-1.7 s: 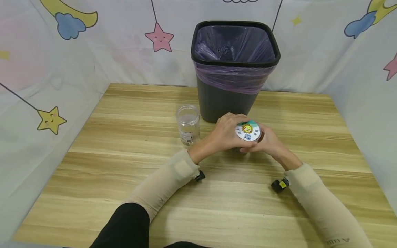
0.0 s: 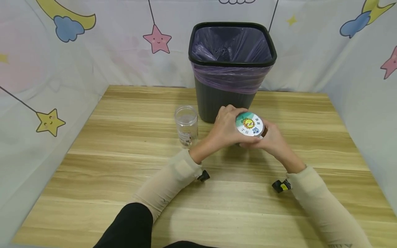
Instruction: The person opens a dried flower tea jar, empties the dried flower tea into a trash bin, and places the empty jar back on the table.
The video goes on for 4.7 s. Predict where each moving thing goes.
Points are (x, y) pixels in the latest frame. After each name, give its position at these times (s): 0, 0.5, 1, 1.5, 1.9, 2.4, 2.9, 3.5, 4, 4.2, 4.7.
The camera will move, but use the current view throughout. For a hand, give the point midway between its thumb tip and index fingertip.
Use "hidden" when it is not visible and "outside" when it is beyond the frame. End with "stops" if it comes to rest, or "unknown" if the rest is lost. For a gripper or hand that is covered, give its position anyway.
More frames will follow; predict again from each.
wide clear plastic jar: (254, 134) (253, 133) (254, 140) (252, 138) (251, 135) (252, 141) (250, 140) (250, 137) (250, 138) (250, 140) (251, 141)
jar lid with sunflower cartoon: (249, 124) (249, 124) (251, 134) (247, 130) (247, 126) (248, 134) (246, 133) (245, 128) (245, 130) (245, 134) (246, 134)
left hand: (249, 126) (247, 126) (248, 136) (244, 131) (243, 128) (246, 136) (244, 134) (242, 130) (243, 131) (243, 135) (244, 136)
right hand: (241, 132) (241, 130) (243, 142) (240, 138) (239, 132) (242, 141) (239, 140) (239, 135) (239, 135) (240, 139) (239, 141)

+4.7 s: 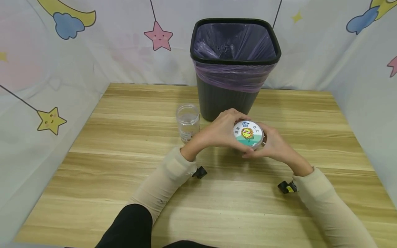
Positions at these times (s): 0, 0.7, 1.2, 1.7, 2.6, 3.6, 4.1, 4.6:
wide clear plastic jar: (253, 141) (257, 137) (262, 133) (265, 131) (264, 132) (273, 130) (276, 128) (277, 125)
jar lid with sunflower cartoon: (248, 134) (245, 126) (236, 125) (226, 140) (222, 142) stops
dark dried flower tea: hidden (257, 140) (259, 134) (264, 131) (263, 132) (267, 136) (269, 134) (270, 132)
left hand: (247, 135) (244, 127) (233, 126) (223, 142) (221, 145) (209, 58) (207, 58) (206, 62)
right hand: (241, 141) (246, 138) (254, 135) (258, 131) (257, 132) (266, 129) (269, 126) (270, 123)

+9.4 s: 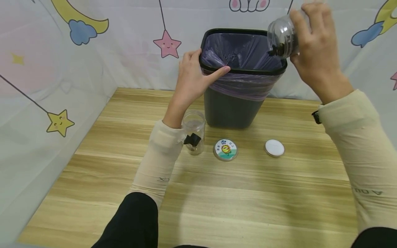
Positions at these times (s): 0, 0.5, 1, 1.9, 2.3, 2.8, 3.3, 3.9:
wide clear plastic jar: (287, 36) (285, 38) (286, 37) (290, 36) (290, 36) (289, 34) (288, 31) (301, 33)
right hand: (288, 28) (286, 30) (287, 29) (292, 25) (291, 24) (288, 20) (287, 19) (297, 34)

